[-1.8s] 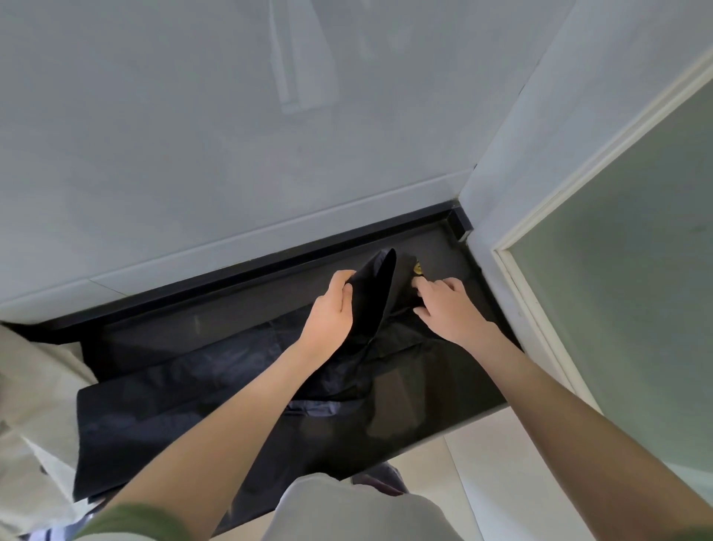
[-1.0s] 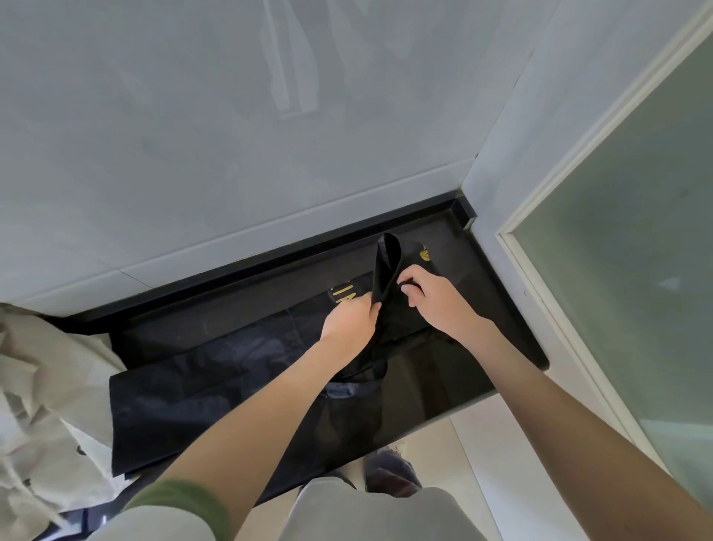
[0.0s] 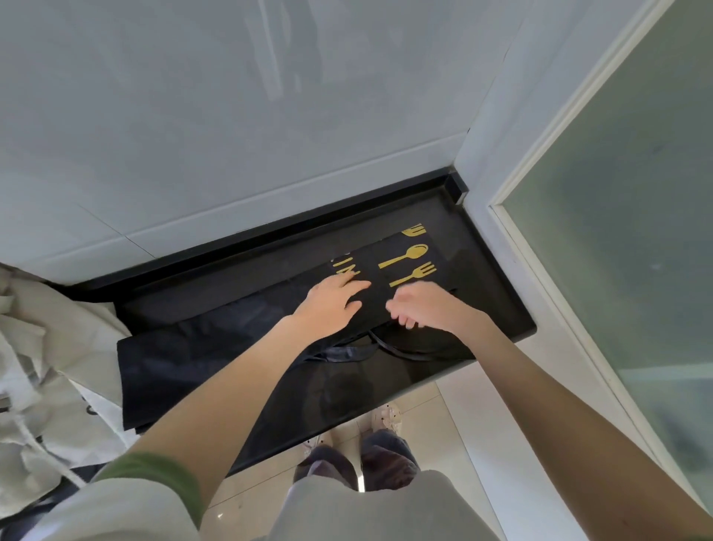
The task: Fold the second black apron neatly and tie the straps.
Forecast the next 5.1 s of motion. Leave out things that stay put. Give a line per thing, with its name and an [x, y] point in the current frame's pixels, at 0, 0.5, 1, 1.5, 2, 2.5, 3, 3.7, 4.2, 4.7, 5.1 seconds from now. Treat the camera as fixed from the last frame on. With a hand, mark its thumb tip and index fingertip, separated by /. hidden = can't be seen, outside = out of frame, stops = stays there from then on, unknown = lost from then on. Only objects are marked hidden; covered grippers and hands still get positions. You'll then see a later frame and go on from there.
black apron with gold cutlery print: [292, 312] [294, 321] [331, 303] [334, 297] [333, 305] [331, 315] [346, 305] [342, 306] [360, 301] [368, 301] [377, 294]
left hand: [359, 299]/[368, 278] [360, 316]/[349, 284] [375, 334]/[368, 292] [348, 308]/[347, 308] [342, 331]/[341, 324] [303, 318]/[296, 290] [201, 341]/[163, 341] [212, 332]/[205, 335] [228, 324]/[228, 296] [237, 323]/[211, 310] [265, 312]/[260, 322]
right hand: [391, 303]/[394, 311] [418, 300]/[417, 271] [368, 300]/[369, 268] [388, 328]/[388, 321] [386, 322]/[379, 305] [350, 319]/[354, 300] [266, 329]/[254, 296] [223, 338]/[230, 320] [256, 327]/[272, 307] [281, 349]/[283, 313] [269, 301]/[277, 300]

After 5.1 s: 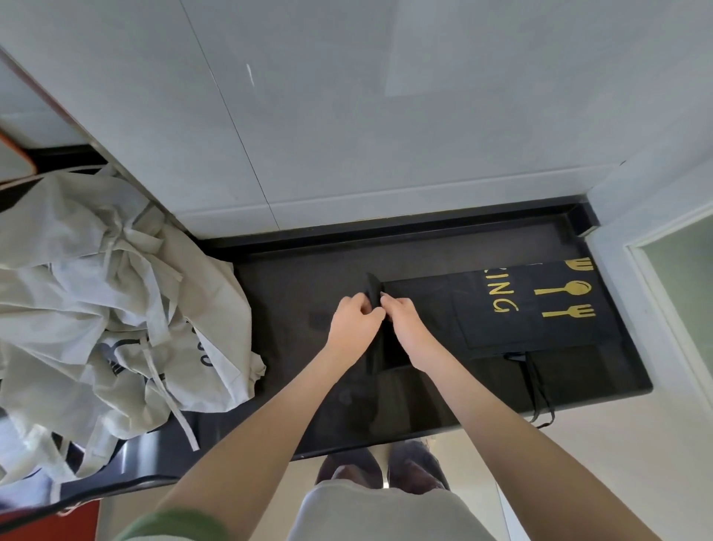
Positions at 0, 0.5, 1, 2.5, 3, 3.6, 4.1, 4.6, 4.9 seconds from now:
black apron with gold cutlery print: [488, 312] [488, 313] [491, 314] [474, 313] [474, 311] [473, 316] stops
left hand: [377, 305]/[372, 315] [396, 314]/[400, 292] [406, 327]/[403, 292] [446, 364]/[442, 304] [445, 343]/[445, 310] [443, 332]/[443, 305] [439, 335]/[440, 309] [445, 358]/[451, 322] [447, 361]/[429, 336]
right hand: [382, 295]/[382, 295] [413, 303]/[419, 297] [426, 314]/[429, 286] [462, 330]/[450, 311] [473, 354]/[476, 336] [452, 379]/[453, 333] [450, 355]/[456, 335] [471, 341]/[468, 320] [465, 357]/[465, 346]

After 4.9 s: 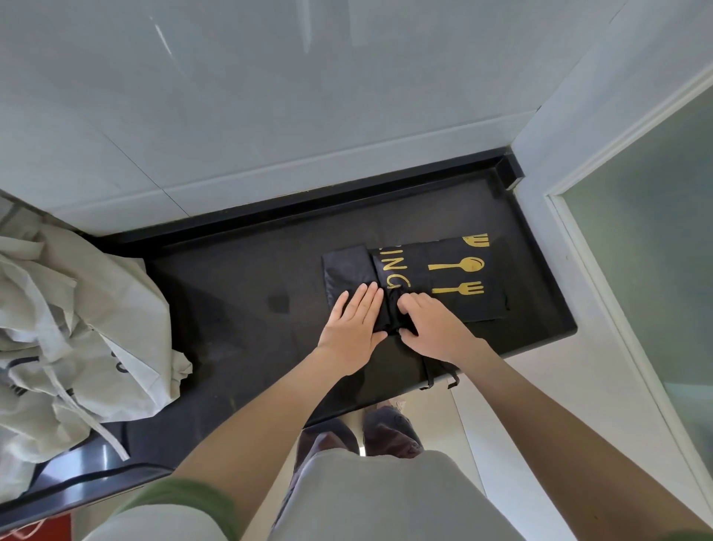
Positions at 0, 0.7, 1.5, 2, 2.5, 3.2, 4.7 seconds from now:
black apron with gold cutlery print: [412, 284] [409, 287] [435, 282] [441, 283] [400, 264] [406, 274] [395, 285]
left hand: [382, 332]/[367, 308] [371, 319]/[371, 280] [393, 286]/[397, 268] [417, 310]/[433, 273] [404, 297]/[381, 260] [393, 336]/[425, 313] [366, 276]/[350, 275]
right hand: [400, 325]/[400, 313] [393, 321]/[391, 317] [396, 282]/[397, 282] [428, 304]/[436, 281] [421, 308]/[432, 301] [427, 320]/[432, 313] [428, 289]/[441, 285]

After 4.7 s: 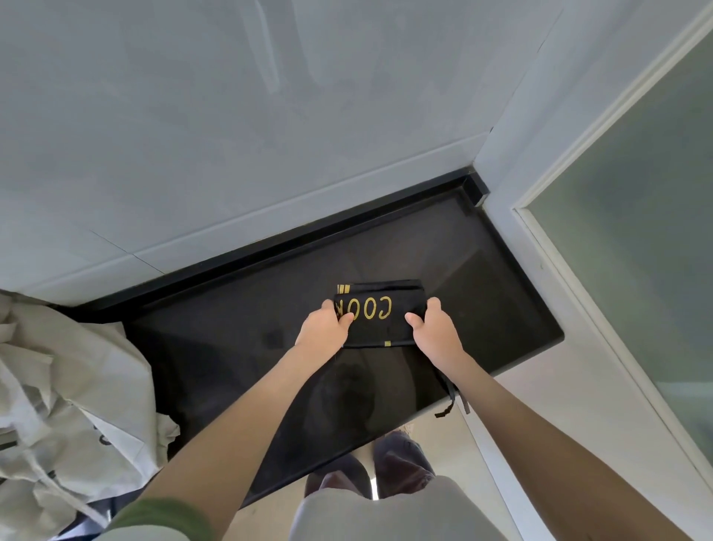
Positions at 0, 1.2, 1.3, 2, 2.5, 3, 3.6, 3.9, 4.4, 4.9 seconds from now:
black apron with gold cutlery print: [379, 315] [378, 321] [376, 322] [357, 280] [302, 228] [301, 224] [317, 220] [312, 206] [313, 222] [272, 182]
left hand: [348, 309]/[333, 310] [354, 291]/[357, 290] [347, 296]/[350, 294] [329, 230]/[292, 218] [280, 222]/[286, 202] [274, 224]/[294, 185] [301, 218]/[315, 221] [299, 207]/[310, 203] [287, 217]/[314, 241] [247, 185]/[270, 181]
right hand: [411, 314]/[424, 308] [375, 297]/[371, 287] [380, 302]/[367, 287] [350, 254]/[339, 255] [304, 221]/[286, 218] [315, 211]/[284, 197] [354, 207]/[326, 204] [315, 200]/[319, 177] [332, 196]/[322, 166] [325, 228]/[312, 253]

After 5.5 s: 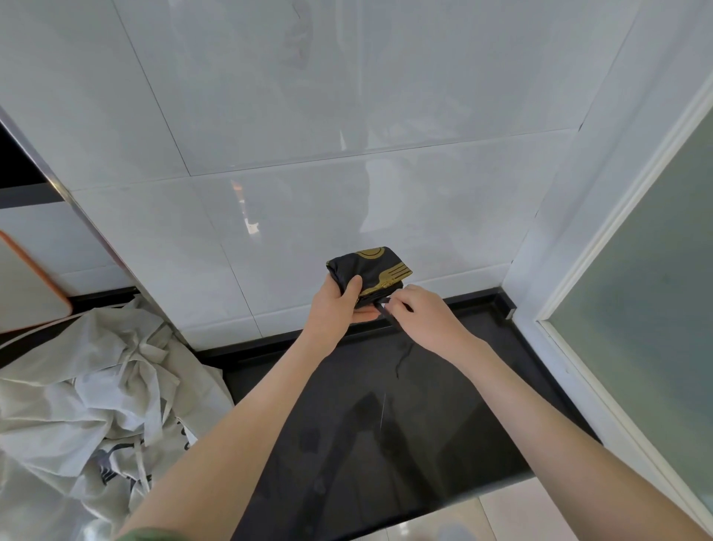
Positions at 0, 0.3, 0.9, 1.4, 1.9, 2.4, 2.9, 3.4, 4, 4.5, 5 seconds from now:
black apron with gold cutlery print: [369, 274] [375, 280] [397, 294] [391, 324] [396, 341] [393, 378] [399, 395] stops
left hand: [359, 277]/[359, 270] [364, 278]/[366, 272] [382, 322]/[402, 282] [383, 276]/[398, 303] [394, 308]/[389, 327] [384, 359]/[373, 360] [393, 382]/[370, 398] [405, 364]/[419, 379] [403, 351]/[440, 376] [414, 390]/[418, 381] [414, 383]/[425, 387]
right hand: [391, 297]/[386, 313] [404, 296]/[405, 319] [398, 269]/[408, 297] [379, 311]/[389, 326] [383, 329]/[383, 341] [412, 358]/[418, 364] [389, 404]/[406, 386] [392, 405]/[400, 387] [413, 387]/[413, 394] [428, 390]/[424, 397] [414, 379]/[421, 398]

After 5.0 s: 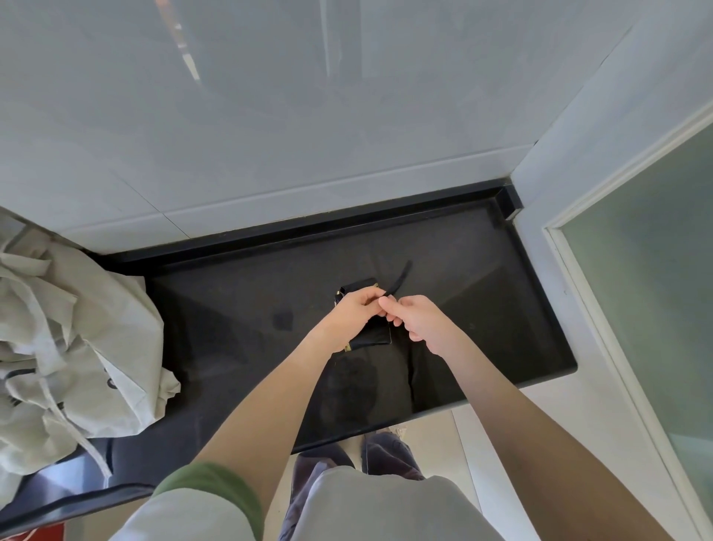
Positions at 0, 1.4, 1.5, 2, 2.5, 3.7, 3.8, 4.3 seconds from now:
black apron with gold cutlery print: [365, 317] [363, 320] [362, 320] [362, 320] [360, 328] [345, 327] [345, 329] [339, 329]
left hand: [382, 301]/[394, 306] [354, 300]/[370, 307] [357, 300]/[373, 311] [358, 303]/[373, 321] [358, 306]/[351, 323] [301, 315]/[303, 315] stops
right hand: [381, 298]/[387, 319] [383, 310]/[371, 319] [383, 308]/[364, 303] [404, 273]/[391, 282] [379, 305]/[350, 276] [350, 335]/[368, 311] [356, 340]/[371, 311] [347, 319]/[343, 313]

